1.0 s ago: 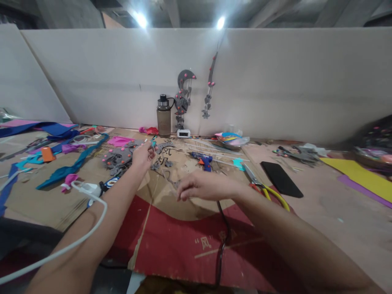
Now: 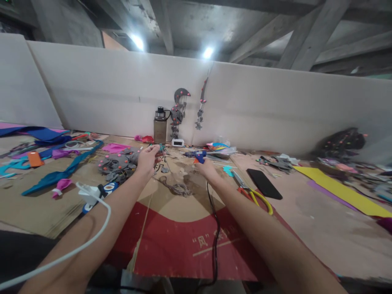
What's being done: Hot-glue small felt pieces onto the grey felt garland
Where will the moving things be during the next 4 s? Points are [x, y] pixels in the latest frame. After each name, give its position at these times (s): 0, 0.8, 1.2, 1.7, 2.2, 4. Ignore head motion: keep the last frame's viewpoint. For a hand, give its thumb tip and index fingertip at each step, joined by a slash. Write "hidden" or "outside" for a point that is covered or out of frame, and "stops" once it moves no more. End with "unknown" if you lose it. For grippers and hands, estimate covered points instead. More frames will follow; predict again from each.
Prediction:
blue hot glue gun: [199, 156] [181, 150] [179, 153] [180, 153] [180, 153] [188, 162]
right hand: [197, 163]/[197, 162] [176, 159]/[176, 154] [175, 160]/[175, 153] [175, 160]/[175, 153] [175, 161]/[175, 154] [186, 167]/[191, 170]

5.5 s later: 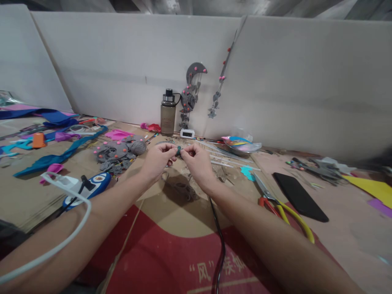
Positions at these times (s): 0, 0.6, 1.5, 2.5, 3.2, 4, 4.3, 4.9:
grey string garland with teal felt piece: [179, 151] [181, 152] [180, 155] [172, 151] [171, 152] [169, 152] stops
left hand: [180, 148]/[177, 150] [182, 150]/[181, 152] [182, 152]/[181, 154] [173, 148]/[170, 149] [172, 149]/[169, 150] [169, 150]/[165, 151] stops
right hand: [182, 150]/[183, 153] [184, 151]/[182, 153] [182, 154]/[182, 157] [180, 157]/[181, 157] [198, 161]/[199, 163] [197, 157]/[201, 155] [195, 158]/[199, 153] [187, 165]/[187, 156]

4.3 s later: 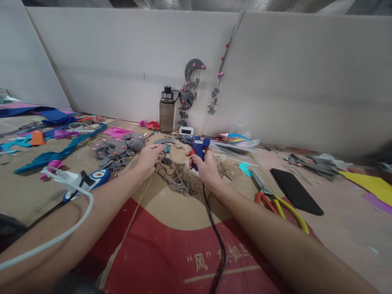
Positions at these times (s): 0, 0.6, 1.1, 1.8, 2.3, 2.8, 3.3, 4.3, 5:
blue hot glue gun: [198, 147] [189, 151] [188, 151] [189, 151] [193, 150] [204, 152] [199, 154] hidden [205, 159]
grey string garland with teal felt piece: [167, 150] [167, 151] [167, 151] [167, 150] [166, 149] [169, 148] [174, 148] [179, 156] [176, 150]
left hand: [168, 147]/[164, 148] [166, 147]/[163, 149] [167, 147]/[164, 149] [167, 147]/[164, 149] [167, 146]/[163, 148] [168, 145]/[166, 145] [174, 146]/[171, 146] [181, 148]/[177, 154] [177, 148]/[173, 145]
right hand: [192, 154]/[196, 149] [185, 161]/[185, 152] [185, 162]/[186, 151] [185, 162]/[186, 151] [188, 157]/[187, 155] [202, 155]/[201, 159] [196, 152]/[198, 153] [183, 155]/[179, 158] [172, 160]/[181, 151]

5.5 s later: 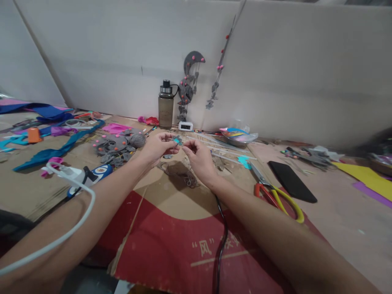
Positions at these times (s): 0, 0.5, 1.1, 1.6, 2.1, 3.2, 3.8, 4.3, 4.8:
grey string garland with teal felt piece: [178, 141] [180, 141] [183, 145] [183, 146] [185, 148] [185, 147] [181, 149] stops
left hand: [179, 143]/[176, 137] [183, 144]/[178, 145] [188, 147]/[186, 148] [189, 149]/[186, 152] [189, 150]/[187, 155] [185, 149]/[185, 148] [181, 146]/[179, 147] [184, 148]/[184, 145] [183, 144]/[181, 148]

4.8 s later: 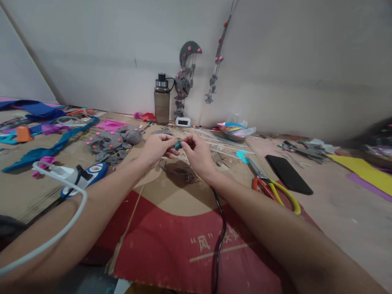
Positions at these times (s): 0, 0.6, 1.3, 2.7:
grey string garland with teal felt piece: [178, 145] [178, 145] [178, 143] [168, 138]
left hand: [180, 140]/[178, 144] [181, 140]/[178, 143] [181, 139]/[177, 141] [168, 134]/[165, 139]
right hand: [182, 142]/[182, 144] [182, 142]/[184, 145] [183, 141]/[182, 145] [177, 147]/[175, 154]

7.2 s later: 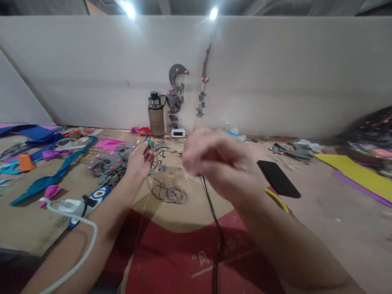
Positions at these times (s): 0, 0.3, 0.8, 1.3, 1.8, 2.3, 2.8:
blue hot glue gun: hidden [193, 158] [196, 143] [184, 145] [182, 148] stops
left hand: [148, 141]/[146, 144] [149, 140]/[148, 142] [153, 143]/[152, 145] [153, 143]/[152, 144] [156, 141]/[154, 144] stops
right hand: [198, 146]/[188, 137] [191, 158]/[199, 162] [193, 153]/[193, 152] [180, 156]/[177, 152] stops

